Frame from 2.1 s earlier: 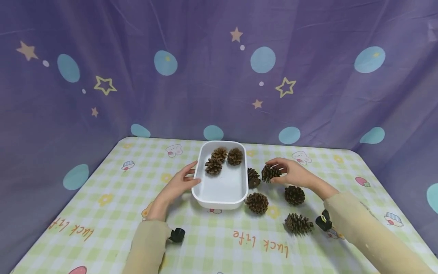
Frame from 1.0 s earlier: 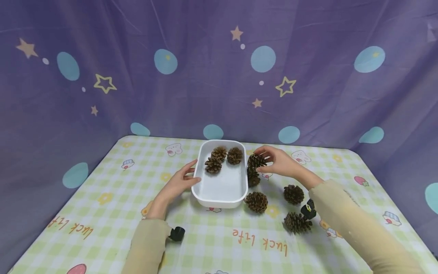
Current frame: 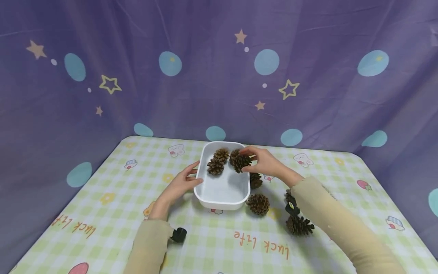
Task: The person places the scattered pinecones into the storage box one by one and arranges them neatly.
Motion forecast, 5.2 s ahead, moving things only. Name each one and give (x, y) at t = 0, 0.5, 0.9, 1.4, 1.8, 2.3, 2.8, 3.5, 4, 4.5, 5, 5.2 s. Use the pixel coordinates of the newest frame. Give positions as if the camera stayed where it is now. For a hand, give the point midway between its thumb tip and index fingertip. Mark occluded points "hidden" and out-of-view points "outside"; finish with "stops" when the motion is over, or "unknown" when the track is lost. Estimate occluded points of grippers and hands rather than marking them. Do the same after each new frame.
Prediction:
brown pinecone: (241, 162) (237, 166) (235, 167) stops
right hand: (235, 160) (230, 165) (227, 166) (225, 167) (225, 168) (224, 167) (224, 168) (231, 163) (247, 161) (264, 170) (277, 179) (281, 182)

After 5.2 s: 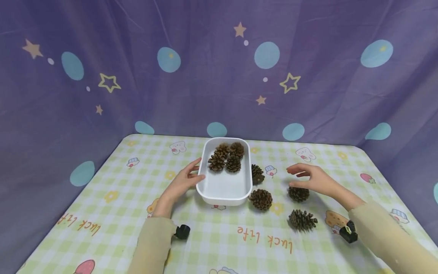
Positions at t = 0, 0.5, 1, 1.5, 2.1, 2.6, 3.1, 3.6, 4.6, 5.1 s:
brown pinecone: (298, 193) (299, 191) (300, 190) (298, 189) (297, 184) (290, 175) (277, 168) (266, 165) (237, 166) (230, 170)
right hand: (283, 177) (288, 187) (288, 189) (285, 188) (283, 185) (275, 175) (263, 169) (250, 166) (224, 168) (217, 172)

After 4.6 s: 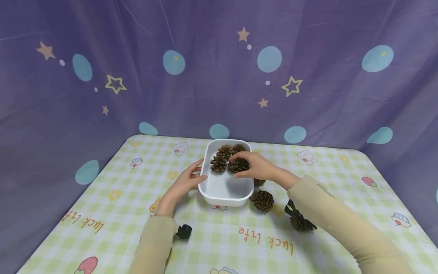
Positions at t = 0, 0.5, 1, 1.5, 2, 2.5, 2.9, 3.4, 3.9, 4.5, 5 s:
brown pinecone: (239, 166) (231, 171) (223, 176) (216, 179) (214, 181) (217, 181) (218, 180) (216, 176) stops
right hand: (226, 168) (219, 172) (211, 178) (205, 182) (203, 183) (206, 183) (210, 179) (208, 176) (207, 174) (211, 174) (224, 169)

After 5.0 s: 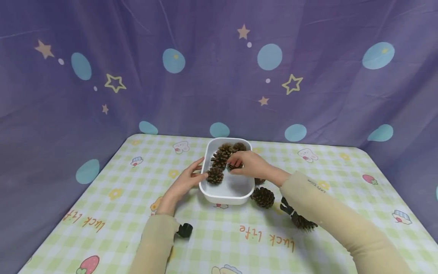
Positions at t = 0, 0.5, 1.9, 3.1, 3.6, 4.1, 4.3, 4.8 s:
brown pinecone: (259, 181) (259, 181) (259, 173) (262, 169) (262, 167) (262, 164) (262, 162) (258, 158)
right hand: (224, 167) (241, 162) (249, 165) (252, 165) (253, 164) (253, 162) (252, 161) (248, 157)

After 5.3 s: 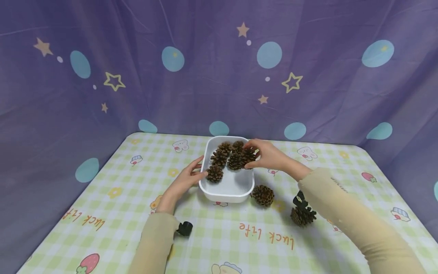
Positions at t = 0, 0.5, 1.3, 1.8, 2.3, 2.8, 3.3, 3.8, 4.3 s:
brown pinecone: (248, 156) (237, 165) (234, 170) (233, 170) (234, 170) stops
right hand: (238, 157) (228, 166) (224, 171) (224, 171) (226, 170) (237, 165) (248, 172) (252, 183) (252, 194)

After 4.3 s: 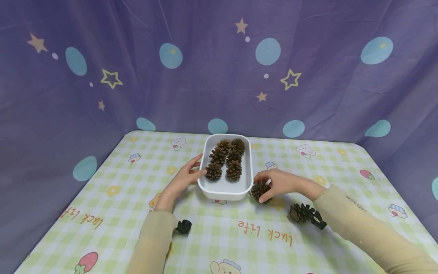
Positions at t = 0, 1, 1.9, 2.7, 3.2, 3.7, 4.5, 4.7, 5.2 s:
brown pinecone: (261, 192) (267, 185) (266, 171) (252, 167) (239, 171) (232, 176) (223, 180) (221, 181) (218, 182)
right hand: (250, 192) (255, 186) (256, 172) (241, 167) (232, 171) (221, 176) (212, 180) (210, 181) (207, 182)

